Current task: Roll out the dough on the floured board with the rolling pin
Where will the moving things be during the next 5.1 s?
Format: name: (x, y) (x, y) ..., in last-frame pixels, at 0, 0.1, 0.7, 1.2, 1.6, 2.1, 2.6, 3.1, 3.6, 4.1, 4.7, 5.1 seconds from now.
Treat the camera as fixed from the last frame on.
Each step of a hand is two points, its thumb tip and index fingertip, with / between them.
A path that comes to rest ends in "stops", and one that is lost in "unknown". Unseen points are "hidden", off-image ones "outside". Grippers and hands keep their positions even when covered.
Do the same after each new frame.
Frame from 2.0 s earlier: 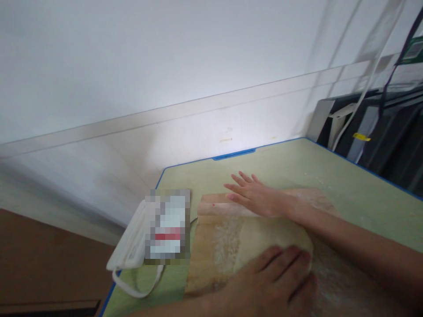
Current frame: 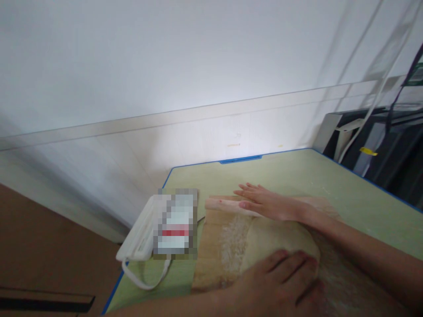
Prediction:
wooden rolling pin: (266, 209) (265, 212) (262, 219) (261, 215) (260, 209) (259, 214) (256, 217) (257, 212) stops
left hand: (314, 308)/(318, 285) (314, 307)/(318, 285) (311, 298)/(322, 286) (312, 299)/(321, 285) (312, 302)/(320, 285) (313, 299)/(320, 284) (311, 300)/(320, 285) (314, 306)/(320, 286) stops
right hand: (238, 209)/(232, 194) (238, 213)/(231, 197) (235, 225)/(225, 205) (235, 225)/(225, 206) (233, 212)/(226, 197) (232, 221)/(224, 204) (230, 225)/(223, 205) (231, 225)/(224, 204) (231, 223)/(223, 202) (234, 225)/(226, 204) (235, 218)/(227, 205) (235, 216)/(228, 205)

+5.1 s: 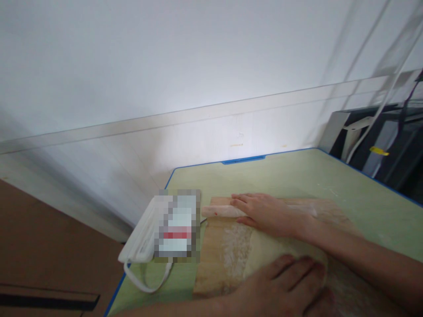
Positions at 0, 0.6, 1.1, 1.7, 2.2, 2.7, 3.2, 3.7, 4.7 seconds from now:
wooden rolling pin: (260, 211) (260, 212) (260, 211) (260, 211) (262, 212) (262, 212) (261, 214) (291, 235) (295, 241)
pale sheet of dough: (288, 249) (287, 249) (288, 250) (288, 251) (287, 252) (288, 252) (287, 252) (286, 255) (280, 255)
left hand: (322, 316)/(328, 294) (321, 315)/(329, 295) (323, 315)/(328, 293) outside/(330, 294) outside/(330, 295) outside/(328, 295) outside/(331, 298) outside/(328, 298) (328, 310)/(330, 292)
right hand: (238, 218)/(231, 206) (238, 218)/(231, 206) (238, 218)/(231, 206) (238, 218)/(232, 206) (238, 217)/(232, 206) (238, 217)/(233, 206) (239, 220)/(238, 205) (274, 238)/(267, 221) (271, 241)/(251, 217)

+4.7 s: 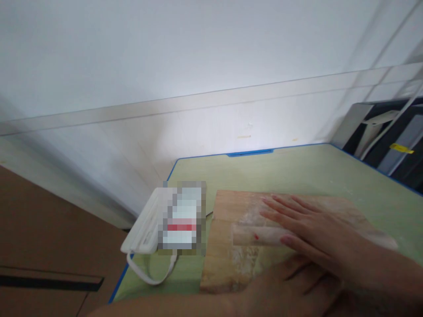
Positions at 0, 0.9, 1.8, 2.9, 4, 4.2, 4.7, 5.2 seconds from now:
wooden rolling pin: (312, 240) (299, 221) (301, 224) (298, 217) (301, 212) (301, 213) (297, 206) (298, 207)
pale sheet of dough: (290, 252) (298, 248) stops
left hand: (346, 313)/(345, 293) outside/(346, 297) outside/(345, 299) outside/(345, 298) outside/(345, 298) outside/(346, 299) outside/(346, 299) outside/(345, 298)
right hand: (284, 239)/(261, 212) (268, 203)/(258, 191) (270, 208)/(259, 196) (262, 208)/(256, 192) (267, 212)/(257, 196) (269, 211)/(259, 196) (270, 206)/(263, 197) unknown

